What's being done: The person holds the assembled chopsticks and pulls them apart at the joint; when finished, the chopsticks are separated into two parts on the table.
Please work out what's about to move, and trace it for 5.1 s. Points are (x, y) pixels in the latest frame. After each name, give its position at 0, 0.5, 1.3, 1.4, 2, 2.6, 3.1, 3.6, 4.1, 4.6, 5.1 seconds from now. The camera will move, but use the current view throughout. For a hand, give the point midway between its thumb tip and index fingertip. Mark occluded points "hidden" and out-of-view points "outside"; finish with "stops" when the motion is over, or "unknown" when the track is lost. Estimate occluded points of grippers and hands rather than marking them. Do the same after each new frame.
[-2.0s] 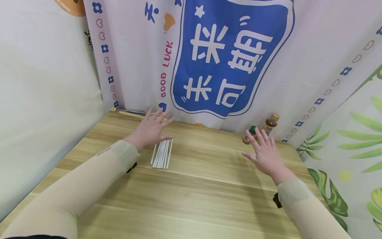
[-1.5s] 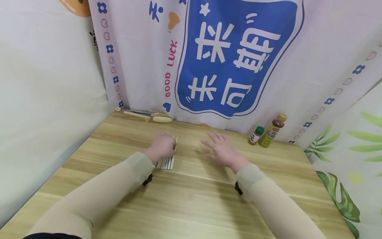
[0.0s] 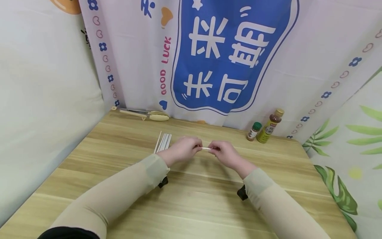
white chopstick handle section: (199, 148) (195, 150) (204, 155) (204, 155) (204, 155) (201, 155) stops
white chopstick tip section: (209, 149) (224, 151) (226, 157) stops
white chopstick handle section: hidden hidden hidden hidden hidden hidden hidden hidden (174, 142) (192, 146) (202, 150)
white chopstick tip section: hidden hidden hidden hidden hidden hidden hidden hidden (182, 131) (208, 145) (211, 152)
left hand: (197, 149) (191, 152) (198, 155) (197, 155) (197, 155) (177, 142) (160, 149) (162, 148) (169, 145) (187, 147) (200, 152)
right hand: (203, 151) (218, 152) (220, 158) (220, 158) (222, 160) (223, 160) (223, 160) (223, 160) (223, 159) (218, 151) (203, 154)

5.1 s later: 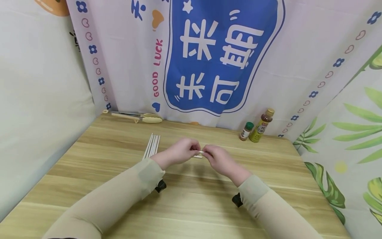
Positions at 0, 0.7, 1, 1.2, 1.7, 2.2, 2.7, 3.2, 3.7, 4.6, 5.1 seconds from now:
white chopstick handle section: (196, 151) (196, 155) (165, 138) (174, 140) (197, 161) (198, 162) (193, 161) stops
white chopstick tip section: (205, 153) (204, 156) (226, 150) (237, 147) (220, 164) stops
white chopstick handle section: hidden hidden hidden hidden hidden hidden hidden (154, 160) (154, 160) (192, 155) (196, 158)
white chopstick tip section: hidden hidden hidden hidden hidden hidden hidden (158, 142) (163, 143) (207, 155) (205, 160)
left hand: (194, 153) (193, 156) (165, 140) (172, 142) (190, 160) (190, 162) (180, 154) (151, 148) (152, 150) (187, 156) (194, 159)

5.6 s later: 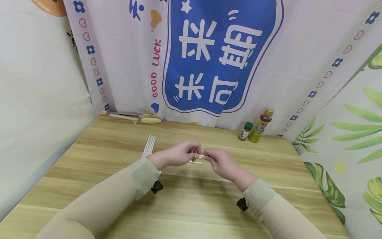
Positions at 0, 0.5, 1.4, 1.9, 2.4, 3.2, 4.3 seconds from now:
white chopstick handle section: (197, 155) (198, 152) (189, 141) (197, 152) (193, 152) stops
white chopstick tip section: (205, 157) (206, 153) (226, 146) (219, 155) stops
white chopstick handle section: hidden hidden hidden hidden hidden (148, 162) (173, 147)
white chopstick tip section: hidden hidden hidden hidden hidden (153, 143) (182, 138)
left hand: (194, 156) (195, 154) (186, 142) (191, 152) (191, 148) (145, 149) (168, 148)
right hand: (198, 158) (200, 155) (222, 148) (216, 155) (217, 156) (218, 156) (205, 143)

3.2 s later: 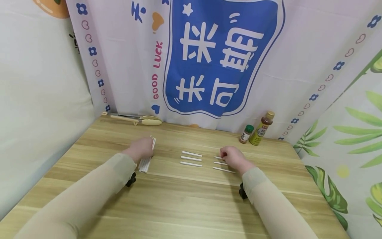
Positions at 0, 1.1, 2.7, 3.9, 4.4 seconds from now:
white chopstick handle section: (148, 163) (174, 149) (164, 127) (197, 150) (194, 150)
white chopstick tip section: (153, 144) (183, 139) hidden (220, 153) (223, 155)
left hand: (145, 151) (168, 150) (165, 129) (190, 148) (154, 142)
right hand: (218, 158) (205, 145) unknown

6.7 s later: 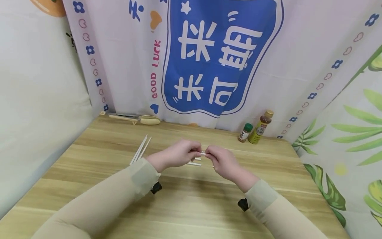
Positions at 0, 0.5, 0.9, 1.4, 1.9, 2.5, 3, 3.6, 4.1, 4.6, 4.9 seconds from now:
white chopstick handle section: (198, 153) (192, 157) (189, 159) (194, 168) (195, 169) (189, 169) stops
white chopstick tip section: (206, 154) (215, 160) (220, 164) (217, 171) (217, 171) (220, 174) stops
white chopstick handle section: hidden hidden hidden hidden (135, 163) hidden hidden hidden (149, 166) (189, 157) (198, 161)
white chopstick tip section: hidden hidden hidden hidden (146, 145) (148, 142) (149, 140) (152, 144) (165, 147) (203, 153) (205, 163)

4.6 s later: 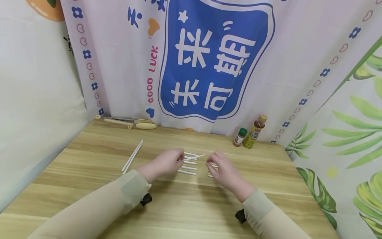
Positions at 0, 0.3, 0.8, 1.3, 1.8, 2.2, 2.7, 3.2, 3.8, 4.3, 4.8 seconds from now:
white chopstick handle section: (185, 160) (194, 164) (197, 161) (156, 131) (185, 142) (192, 150) (194, 150) (190, 151) stops
white chopstick tip section: (199, 156) (202, 166) (205, 163) (246, 149) (223, 149) (216, 154) stops
white assembled chopstick: (133, 157) (133, 157) (133, 157) (133, 157) (133, 157) (133, 157) (133, 157) (133, 157) (133, 157) (135, 151) (144, 151)
left hand: (178, 161) (191, 165) (191, 164) (157, 132) (180, 143) (186, 149) (187, 150) (186, 145) (135, 149) (131, 149) (141, 150)
right hand: (201, 166) (194, 167) (197, 164) (237, 149) (219, 150) (213, 154) stops

